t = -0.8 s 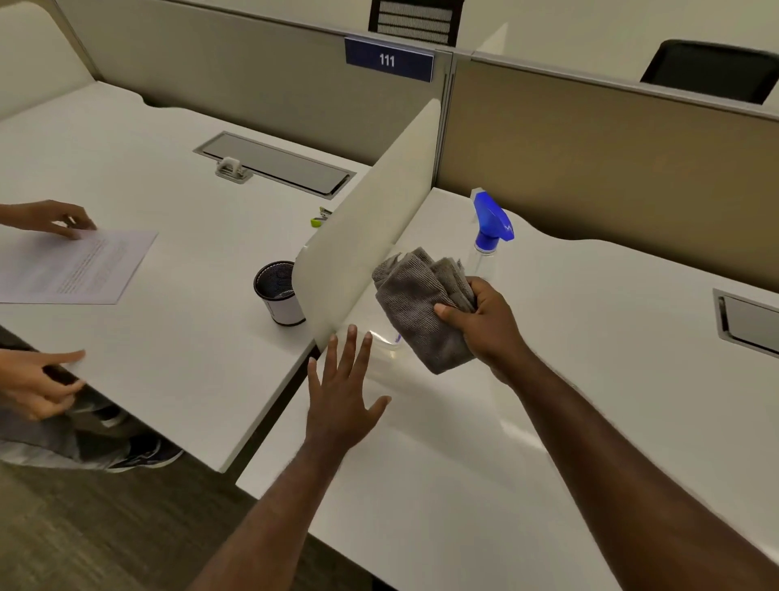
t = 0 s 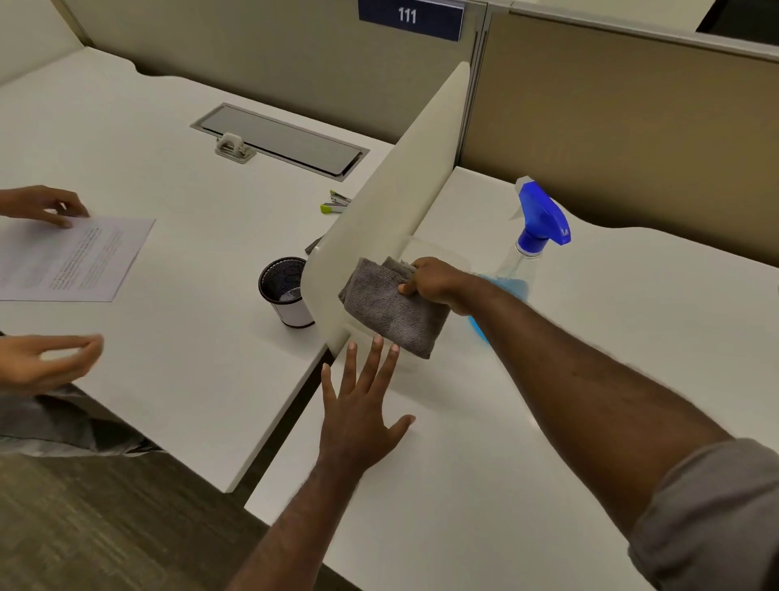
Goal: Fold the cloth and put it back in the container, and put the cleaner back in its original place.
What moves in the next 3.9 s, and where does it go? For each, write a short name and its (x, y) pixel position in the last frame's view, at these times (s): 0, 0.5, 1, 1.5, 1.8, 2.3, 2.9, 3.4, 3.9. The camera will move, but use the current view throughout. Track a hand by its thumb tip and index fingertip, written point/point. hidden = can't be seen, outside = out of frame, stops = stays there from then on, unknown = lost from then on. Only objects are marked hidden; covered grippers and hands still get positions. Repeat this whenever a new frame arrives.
blue spray cleaner bottle: (516, 271) (516, 271) (516, 271) (516, 271) (517, 271) (537, 193) (438, 224) (432, 238) (432, 235)
left hand: (416, 416)/(389, 345) (414, 419)/(388, 346) (416, 417)/(390, 344) (413, 420)/(389, 347) (414, 421)/(389, 347) (416, 423)/(389, 347) (422, 427)/(392, 346) stops
right hand: (399, 287)/(402, 283) (390, 310)/(400, 301) (388, 310)/(392, 268) (497, 286)/(575, 260) (491, 279)/(536, 255) (504, 207)/(547, 181) (421, 233)/(449, 208) (419, 246)/(442, 221) (441, 291)/(493, 235)

